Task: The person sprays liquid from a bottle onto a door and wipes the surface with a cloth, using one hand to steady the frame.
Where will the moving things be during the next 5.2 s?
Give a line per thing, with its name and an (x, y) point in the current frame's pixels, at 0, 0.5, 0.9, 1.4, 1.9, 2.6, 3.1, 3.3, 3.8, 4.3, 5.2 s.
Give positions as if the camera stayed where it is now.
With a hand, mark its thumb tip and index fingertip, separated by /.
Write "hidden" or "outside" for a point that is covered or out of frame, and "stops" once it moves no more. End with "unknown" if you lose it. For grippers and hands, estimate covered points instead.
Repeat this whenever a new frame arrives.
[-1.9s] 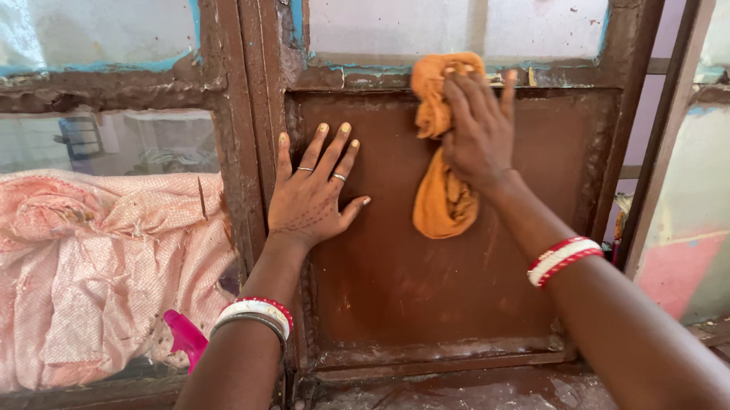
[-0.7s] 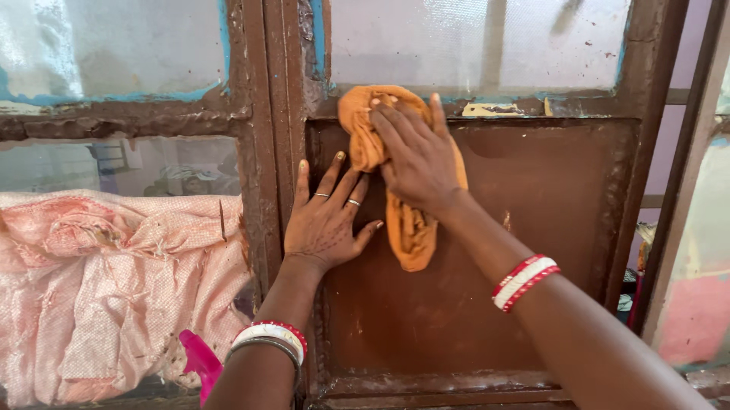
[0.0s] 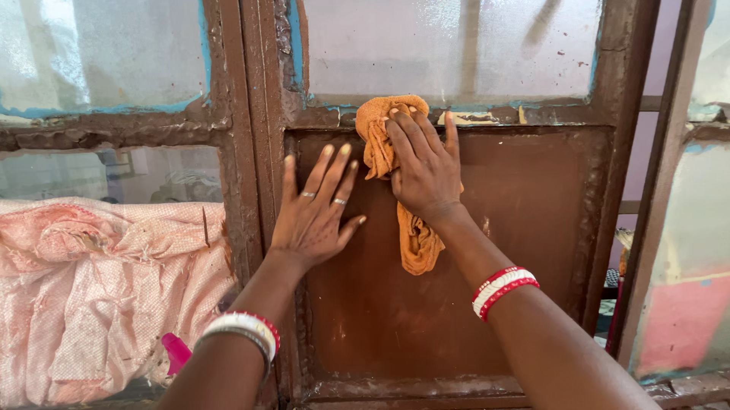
orange cloth: (401, 177) (410, 184) (424, 108) (413, 124) (487, 102) (528, 105) (402, 101) (414, 117) (488, 116) (497, 97) (434, 87)
left hand: (364, 220)/(353, 160) (376, 193)/(365, 120) (373, 192)/(366, 121) (379, 194)/(365, 122) (378, 191)/(363, 120) (379, 185)/(365, 114) (377, 188)/(359, 115) (376, 188)/(359, 114) (379, 129)/(357, 90) (378, 111)/(347, 53) (378, 115)/(353, 56)
right hand: (404, 161)/(391, 119) (423, 172)/(412, 128) (424, 80)/(446, 21) (379, 94)/(398, 29) (478, 57)/(516, 3) (499, 55)/(548, 3) (358, 78)/(365, 10) (381, 101)/(362, 40) (485, 81)/(497, 25) (463, 52)/outside (414, 50)/outside

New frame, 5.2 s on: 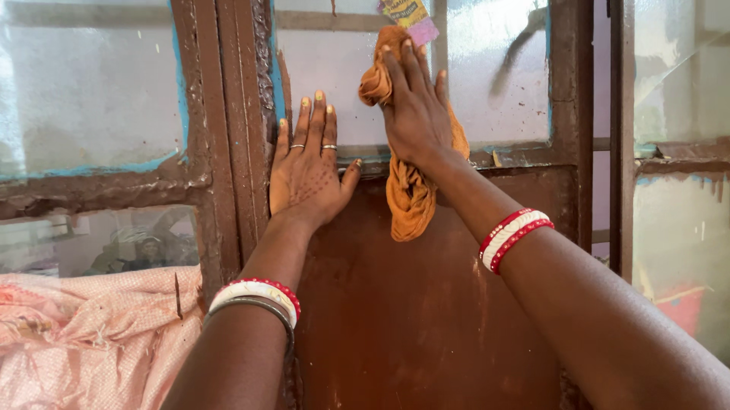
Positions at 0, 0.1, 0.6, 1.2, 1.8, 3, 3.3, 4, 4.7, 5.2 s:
orange cloth: (408, 134) (413, 135) (455, 133) (468, 150) (393, 142) (475, 140) (470, 149) (419, 170) (498, 181) (519, 189)
right hand: (385, 101)/(390, 50) (394, 101)/(402, 50) (449, 85)/(473, 44) (446, 110)/(469, 65) (349, 130)/(353, 73) (483, 100)/(493, 46) (464, 119)/(470, 67) (377, 145)/(384, 103) (481, 146)/(492, 110) (506, 153)/(518, 123)

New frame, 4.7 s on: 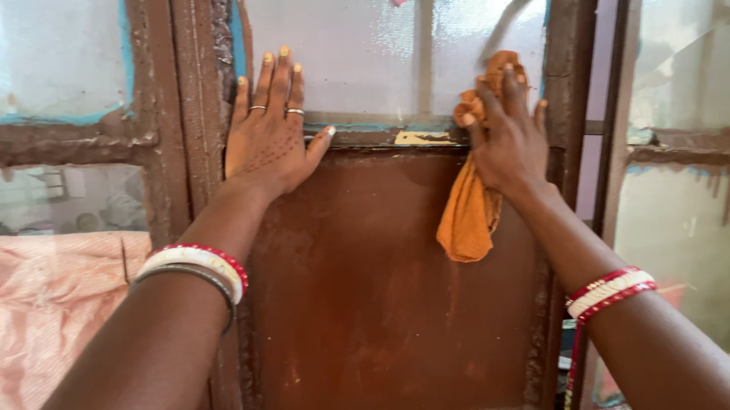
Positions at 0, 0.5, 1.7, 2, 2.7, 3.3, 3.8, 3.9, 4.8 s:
orange cloth: (481, 157) (503, 167) (483, 183) (488, 178) (487, 178) (437, 169) (429, 184) (447, 183) (391, 175)
left hand: (328, 129)/(295, 64) (332, 128)/(299, 64) (328, 131)/(295, 67) (323, 135)/(291, 77) (303, 176)/(281, 114) (305, 176)/(282, 115) (306, 176)/(282, 115) (305, 176)/(281, 115) (300, 176)/(276, 114)
right hand: (468, 118)/(483, 80) (493, 127)/(508, 96) (492, 157)/(494, 114) (498, 148)/(509, 108) (495, 139)/(510, 106) (427, 125)/(442, 98) (433, 150)/(423, 118) (457, 150)/(449, 120) (357, 146)/(358, 108)

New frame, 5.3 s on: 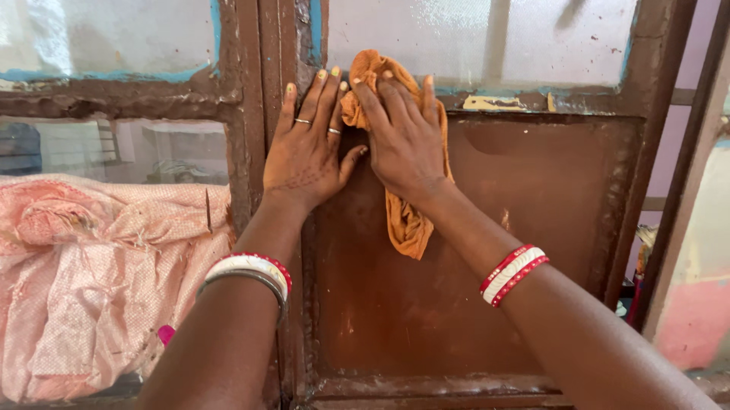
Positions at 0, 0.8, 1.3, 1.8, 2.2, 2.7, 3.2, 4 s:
orange cloth: (397, 153) (429, 154) (394, 148) (405, 172) (391, 224) (386, 170) (381, 223) (427, 202)
left hand: (361, 147)/(338, 84) (350, 140)/(331, 88) (326, 134)/(321, 85) (342, 159)/(319, 108) (360, 173)/(320, 119) (367, 175)/(325, 122) (361, 176)/(330, 124) (365, 181)/(338, 135)
right hand: (373, 122)/(362, 80) (419, 124)/(408, 84) (382, 123)/(368, 76) (398, 156)/(374, 112) (378, 215)/(349, 194) (367, 160)/(360, 115) (352, 219)/(335, 179) (438, 185)/(411, 147)

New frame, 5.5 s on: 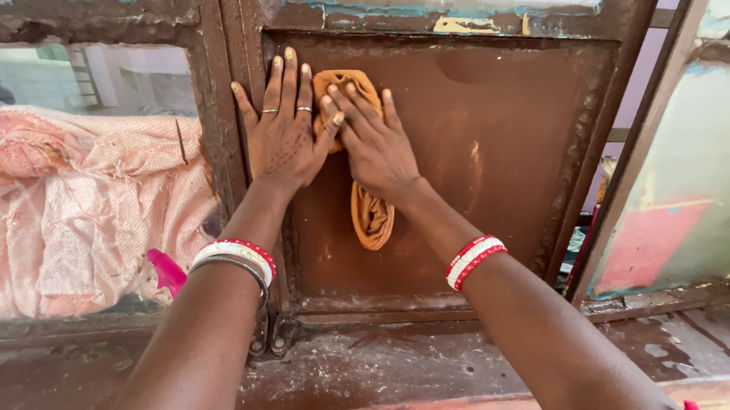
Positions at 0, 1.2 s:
orange cloth: (356, 153) (542, 136)
left hand: (339, 115)/(302, 67) (438, 160)/(426, 107)
right hand: (355, 139)/(330, 95) (558, 122)/(571, 74)

